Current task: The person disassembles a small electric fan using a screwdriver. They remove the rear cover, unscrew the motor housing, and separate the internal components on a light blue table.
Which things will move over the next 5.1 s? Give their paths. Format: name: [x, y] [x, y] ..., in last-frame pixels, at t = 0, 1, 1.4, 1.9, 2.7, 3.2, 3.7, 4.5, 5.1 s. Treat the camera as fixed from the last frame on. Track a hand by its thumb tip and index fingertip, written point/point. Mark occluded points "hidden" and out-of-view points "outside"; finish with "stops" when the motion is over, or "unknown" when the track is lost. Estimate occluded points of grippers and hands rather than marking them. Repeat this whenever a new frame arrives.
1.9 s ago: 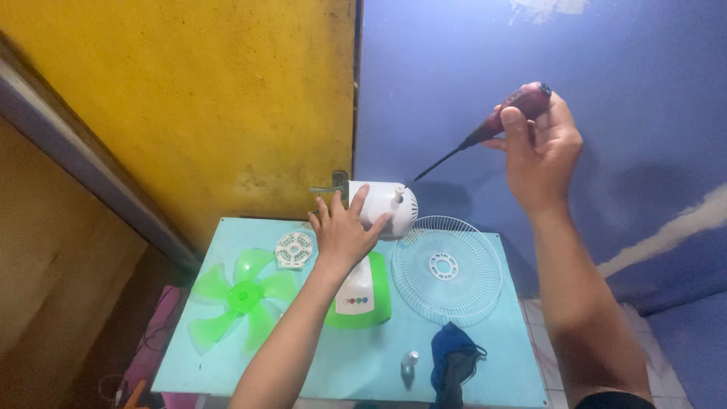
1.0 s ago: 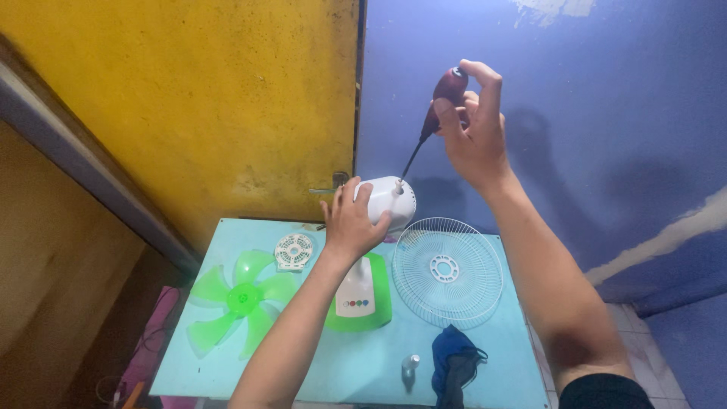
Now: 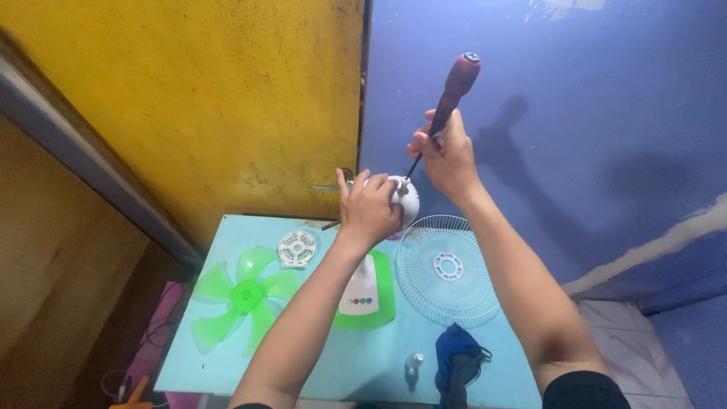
left hand: [395, 203]/[394, 183] [404, 191]/[400, 195] [405, 195]/[403, 195] [409, 192]/[404, 192] [411, 195]/[407, 194] [411, 199]/[406, 198] stops
right hand: [420, 134]/[430, 114] [419, 147]/[413, 144] [418, 154]/[421, 155] [423, 155]/[420, 157] [424, 107]/[452, 87] [439, 85]/[448, 93] [429, 102]/[442, 106] [433, 97]/[438, 97] [436, 96]/[459, 91]

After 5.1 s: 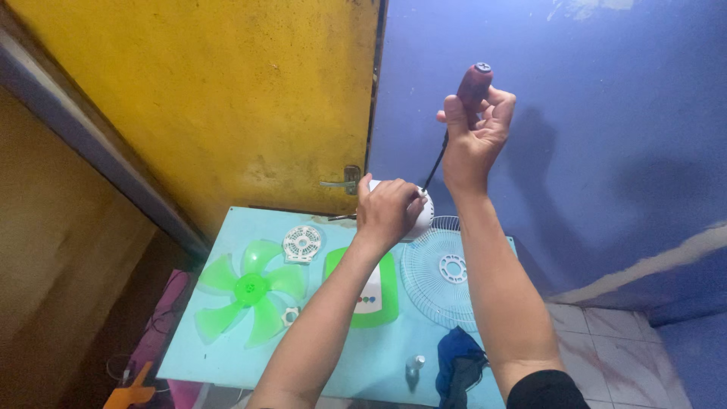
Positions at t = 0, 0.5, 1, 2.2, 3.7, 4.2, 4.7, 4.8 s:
red-handled screwdriver: [459, 116] [466, 118] [467, 120] [452, 119] [484, 164] [468, 232] [478, 266] [469, 275]
white vented motor cover: [418, 210] [418, 210] [419, 210] [413, 213] hidden [289, 204] stops
small white oscillation knob: [423, 193] [422, 192] [421, 191] [428, 190] [419, 239] [401, 291] [384, 304] [380, 306]
left hand: [424, 201]/[415, 198] [423, 199]/[416, 196] [424, 198]/[417, 195] [427, 196]/[415, 196] [415, 241]/[411, 233] [401, 293]/[402, 283] [377, 295]/[375, 287] [374, 297]/[374, 293]
right hand: [451, 95]/[475, 91] [452, 103]/[484, 103] [458, 108]/[480, 111] [465, 121]/[463, 118] [468, 173]/[479, 163] [458, 235]/[471, 231] [472, 266]/[487, 262] [459, 278]/[472, 273]

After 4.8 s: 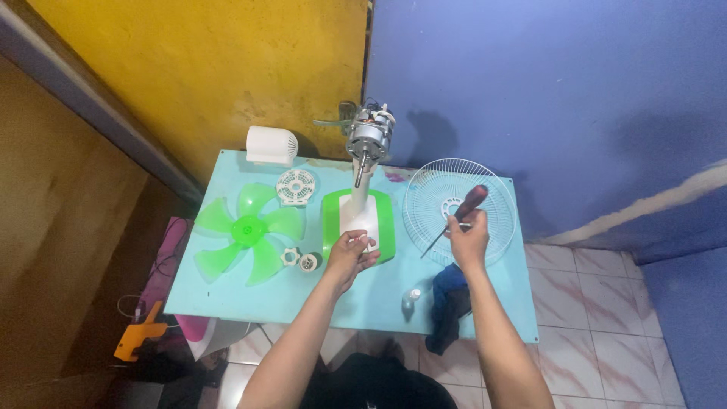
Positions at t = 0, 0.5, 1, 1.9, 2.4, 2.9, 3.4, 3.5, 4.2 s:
red-handled screwdriver: [460, 216] [420, 255] [422, 258] [403, 244] stops
white vented motor cover: [271, 145] [271, 145] [271, 145] [271, 145] [271, 145] [271, 145] [233, 123] [236, 125] [222, 137]
small white oscillation knob: [369, 243] [374, 248] [391, 237] [351, 221] [291, 199] [253, 192] stops
left hand: [365, 238]/[365, 235] [369, 238]/[369, 237] [382, 245]/[384, 233] [354, 237]/[349, 227] [272, 206]/[270, 197] [231, 164]/[227, 160] [231, 140]/[228, 136] [234, 144]/[234, 139] [215, 157]/[218, 152]
right hand: [450, 218]/[463, 213] [423, 264]/[425, 257] [429, 267]/[429, 259] [355, 235]/[355, 227] [311, 215]/[312, 214] [284, 189]/[291, 180] [267, 142]/[285, 142] [264, 143]/[278, 141] [226, 148]/[227, 127]

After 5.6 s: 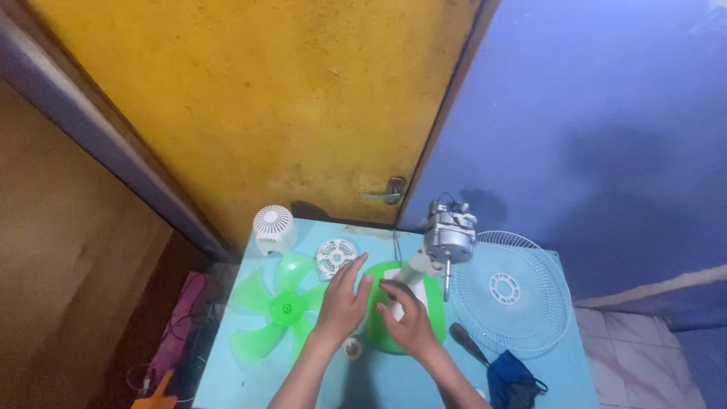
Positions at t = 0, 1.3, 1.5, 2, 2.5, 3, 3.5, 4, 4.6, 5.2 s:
green and white fan stand with motor: [411, 274] [434, 295] [431, 293] [429, 298] [430, 299] [431, 298] [427, 297] [430, 293] [431, 301] [438, 300]
left hand: [368, 278]/[364, 256] [449, 295]/[439, 258] [445, 285]/[445, 260] [444, 295]/[448, 269] [442, 299]/[444, 278] [445, 304]/[441, 280] [442, 299]/[437, 277] [443, 301]/[426, 264] [444, 337]/[428, 309] [472, 374]/[461, 344]
right hand: [380, 306]/[383, 284] [512, 304]/[517, 294] [504, 307]/[508, 294] [449, 297]/[460, 275] [457, 296]/[464, 285] [463, 294]/[465, 278] [458, 287]/[455, 277] [463, 286]/[463, 275] [492, 331]/[492, 319] [496, 363]/[494, 363]

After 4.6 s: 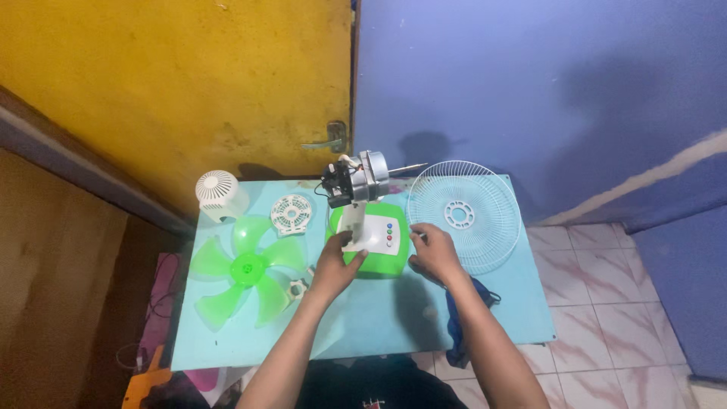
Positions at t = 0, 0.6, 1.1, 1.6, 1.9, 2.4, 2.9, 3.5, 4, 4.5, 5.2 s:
red-handled screwdriver: [426, 271] [426, 267] [434, 237] [411, 163] [371, 147] [350, 141] [335, 138] [319, 129] [283, 125] [288, 125] [308, 117]
green and white fan stand with motor: [354, 225] [358, 222] [358, 222] [344, 222] [339, 224] stops
left hand: [365, 252]/[349, 231] [399, 279]/[390, 257] [366, 241]/[340, 226] [346, 208]/[323, 159] [340, 206]/[317, 162] [340, 206]/[319, 164] [339, 207]/[318, 164] [340, 208]/[321, 164] [339, 208]/[322, 191] [339, 209]/[331, 184] [339, 209]/[330, 185]
right hand: [411, 238]/[412, 228] [432, 268]/[432, 269] [436, 249]/[432, 234] [414, 165]/[433, 140] [381, 151]/[398, 130] [364, 144]/[379, 121] [348, 142]/[367, 115] [339, 135]/[348, 106] [316, 128]/[342, 65] [323, 123]/[345, 62] [329, 117]/[340, 89]

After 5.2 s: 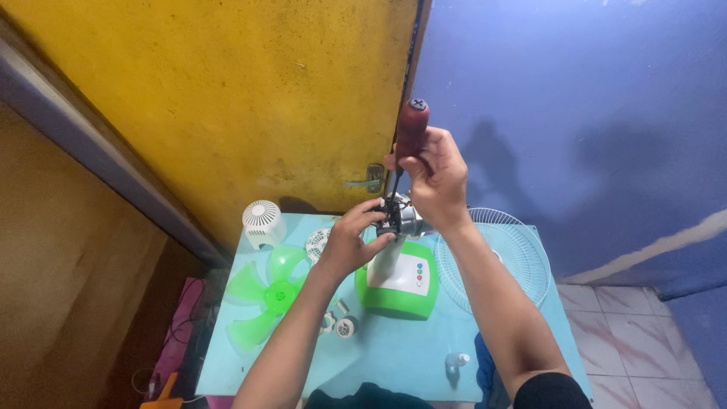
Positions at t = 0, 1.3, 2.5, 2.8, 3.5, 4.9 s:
left hand: [390, 239]/[384, 216] [392, 239]/[386, 212] [392, 238]/[384, 215] [392, 238]/[385, 213] [394, 202]/[398, 187] [402, 213]/[400, 212]
right hand: [400, 155]/[413, 133] [396, 171]/[402, 157] [393, 176]/[399, 173] [392, 178]/[393, 177] [393, 178]/[391, 171] [399, 169]/[398, 156]

